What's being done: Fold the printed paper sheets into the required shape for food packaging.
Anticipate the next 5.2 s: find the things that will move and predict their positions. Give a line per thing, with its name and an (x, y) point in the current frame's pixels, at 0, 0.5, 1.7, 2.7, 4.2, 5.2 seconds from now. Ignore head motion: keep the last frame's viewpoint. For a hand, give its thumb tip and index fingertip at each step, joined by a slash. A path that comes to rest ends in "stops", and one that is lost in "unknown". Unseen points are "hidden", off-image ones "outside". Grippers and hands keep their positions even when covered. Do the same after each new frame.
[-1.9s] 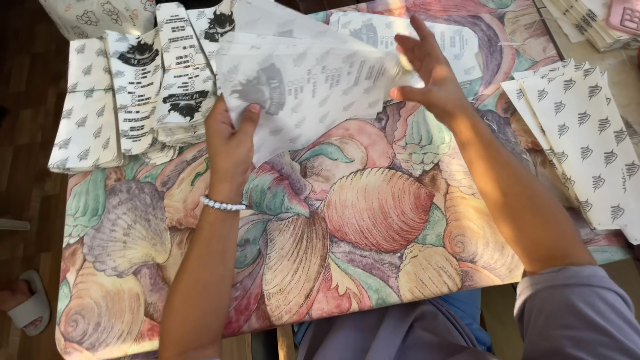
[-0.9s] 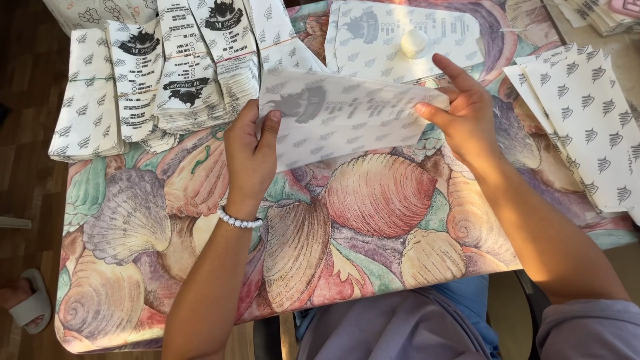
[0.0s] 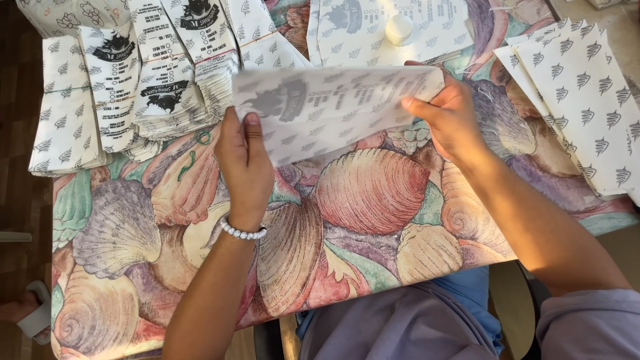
white printed paper wrapper sheet: (332, 108) (337, 103) (333, 106) (356, 200) (311, 135) (374, 213)
left hand: (254, 116)/(256, 129) (257, 116)/(266, 110) (263, 121)/(264, 111) (285, 187)/(296, 188) (241, 153)/(242, 144) (312, 172)/(313, 157)
right hand: (402, 105)/(408, 69) (395, 109)/(403, 75) (344, 64)/(347, 55) (349, 145)/(348, 147) (342, 98)/(331, 103) (362, 159)/(366, 155)

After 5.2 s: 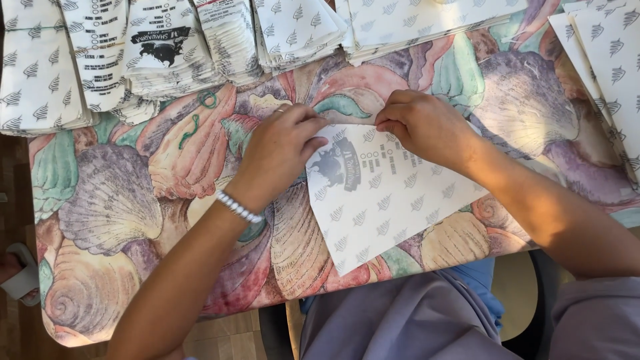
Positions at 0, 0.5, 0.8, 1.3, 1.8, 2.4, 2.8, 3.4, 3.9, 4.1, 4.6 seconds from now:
white printed paper wrapper sheet: (390, 188) (393, 190) (395, 189) (396, 186) (397, 182) (397, 185) (401, 185) (403, 194) (407, 189) stops
left hand: (326, 139)/(327, 122) (321, 128)/(327, 132) (316, 128)/(323, 131) (321, 134)/(326, 133) (326, 135)/(324, 136) (335, 145)/(351, 123) (353, 160)/(360, 123) (358, 170)/(367, 125) (360, 171)/(373, 127) (357, 168)/(378, 126) (360, 170)/(369, 126)
right hand: (381, 127)/(384, 124) (386, 129)/(387, 127) (390, 129)/(386, 129) (395, 134)/(377, 127) (397, 131)/(363, 128) (399, 133)/(374, 136) (442, 118)/(393, 118) (473, 136)/(413, 127) (467, 137)/(404, 133) (459, 138)/(402, 128) (465, 137)/(438, 125)

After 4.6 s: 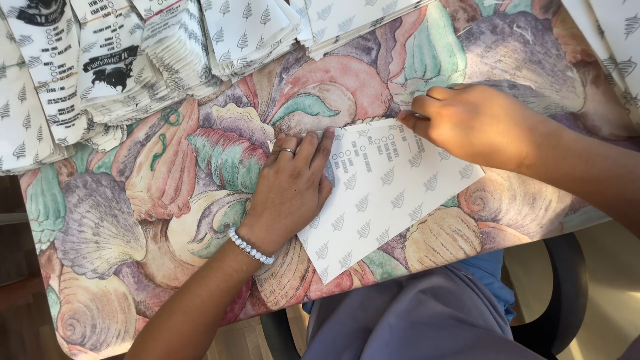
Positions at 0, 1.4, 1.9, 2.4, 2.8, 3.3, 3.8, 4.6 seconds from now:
white printed paper wrapper sheet: (378, 188) (358, 192) (358, 194) (359, 193) (363, 193) (363, 187) stops
left hand: (328, 174)/(330, 127) (314, 168)/(316, 133) (321, 169)/(320, 134) (311, 168)/(313, 136) (312, 169)/(314, 134) (324, 159)/(328, 129) (329, 161)/(334, 130) (366, 139)/(366, 114)
right hand: (444, 123)/(413, 113) (409, 138)/(393, 132) (378, 143)/(369, 136) (366, 141)/(357, 138) (418, 135)/(403, 137) (368, 136)/(356, 131) (389, 143)/(370, 137) (443, 130)/(435, 125)

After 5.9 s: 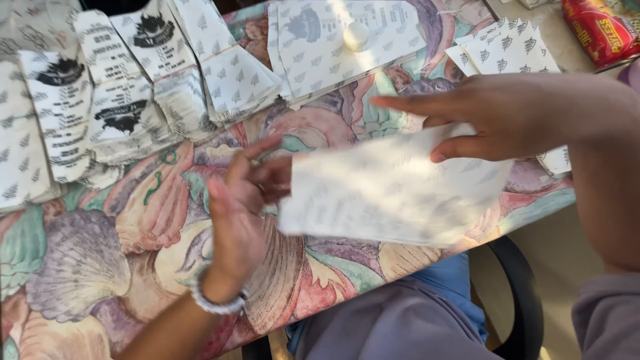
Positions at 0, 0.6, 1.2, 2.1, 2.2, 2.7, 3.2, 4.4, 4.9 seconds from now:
white printed paper wrapper sheet: (395, 190) (371, 183) (377, 178) (383, 185) (383, 186) (380, 184) (374, 182) (366, 168) (365, 166)
left hand: (236, 187)/(281, 158) (293, 174)/(294, 170) (299, 202)/(305, 197) (313, 226)/(315, 223) (313, 226)/(314, 223) (312, 228)/(319, 221) (304, 227)/(310, 219) (300, 216)/(305, 209) (299, 216)/(308, 206)
right hand: (430, 151)/(382, 93) (371, 152)/(349, 142) (341, 243)/(337, 222) (343, 219)/(340, 218) (342, 220)/(341, 219) (381, 213)/(377, 210) (411, 202)/(403, 199) (412, 180)/(406, 179) (380, 191)/(369, 188)

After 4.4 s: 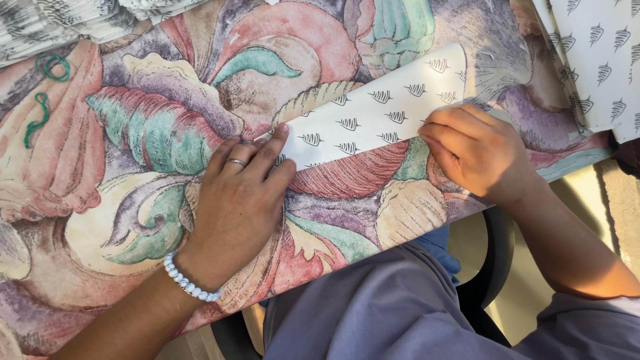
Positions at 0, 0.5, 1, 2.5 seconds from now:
white printed paper wrapper sheet: (372, 116) (372, 113) (371, 114) (386, 105)
left hand: (280, 177)/(287, 168) (279, 178)/(291, 164) (273, 177)/(286, 166) (279, 178)/(334, 134)
right hand: (426, 135)/(419, 133) (385, 148)/(371, 142) (420, 137)/(401, 131) (462, 56)/(431, 64)

